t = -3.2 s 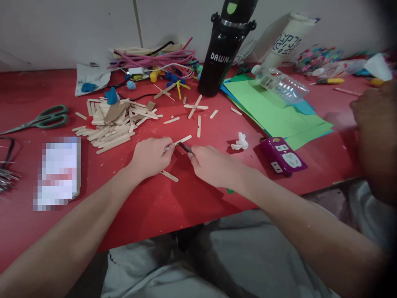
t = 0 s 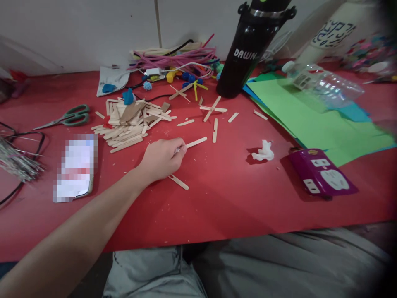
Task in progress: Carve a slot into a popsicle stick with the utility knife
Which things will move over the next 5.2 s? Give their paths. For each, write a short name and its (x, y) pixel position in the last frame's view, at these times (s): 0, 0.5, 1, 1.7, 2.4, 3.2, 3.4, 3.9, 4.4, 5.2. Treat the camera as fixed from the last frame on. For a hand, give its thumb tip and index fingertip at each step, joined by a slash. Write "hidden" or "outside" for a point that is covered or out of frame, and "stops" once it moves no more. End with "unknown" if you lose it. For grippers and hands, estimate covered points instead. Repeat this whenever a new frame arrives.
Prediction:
green and black utility knife: hidden hidden (283, 172) (247, 174) (230, 168) (211, 162) (210, 160) (205, 159) (204, 158) (210, 160)

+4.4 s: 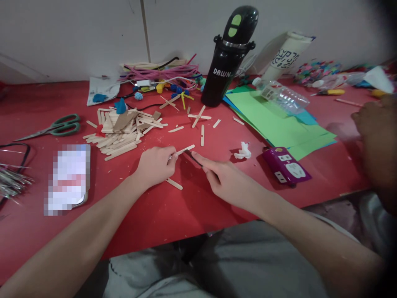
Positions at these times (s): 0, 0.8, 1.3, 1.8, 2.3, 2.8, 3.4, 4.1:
green and black utility knife: (195, 161) (201, 162) (200, 162) (197, 161) (194, 160) (195, 160) (199, 163) (216, 154)
wooden popsicle stick: (182, 151) (183, 150) (183, 150) (182, 150) (182, 151) (182, 151) (182, 149) (187, 158)
left hand: (174, 155)/(172, 162) (175, 153)/(172, 162) (176, 153)/(173, 162) (175, 154)/(172, 162) (175, 154)/(173, 161) (176, 155)/(173, 162) (176, 152)/(172, 159) (182, 160)/(183, 164)
right hand: (209, 172)/(192, 153) (210, 170)/(196, 152) (210, 171)/(194, 152) (210, 171)/(194, 152) (209, 173)/(192, 153) (210, 173)/(193, 153) (209, 174)/(193, 155) (202, 151)/(206, 160)

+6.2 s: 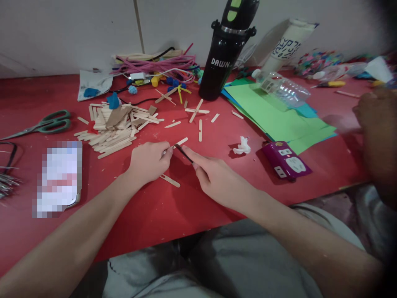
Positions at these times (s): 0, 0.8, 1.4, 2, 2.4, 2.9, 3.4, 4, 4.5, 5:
green and black utility knife: (189, 159) (191, 160) (191, 160) (190, 159) (191, 159) (202, 166) (195, 163) stops
right hand: (199, 170)/(184, 147) (200, 170)/(185, 148) (200, 170)/(186, 149) (201, 171)/(185, 148) (199, 168)/(186, 148) (199, 155)/(190, 139) (201, 170)/(187, 150) stops

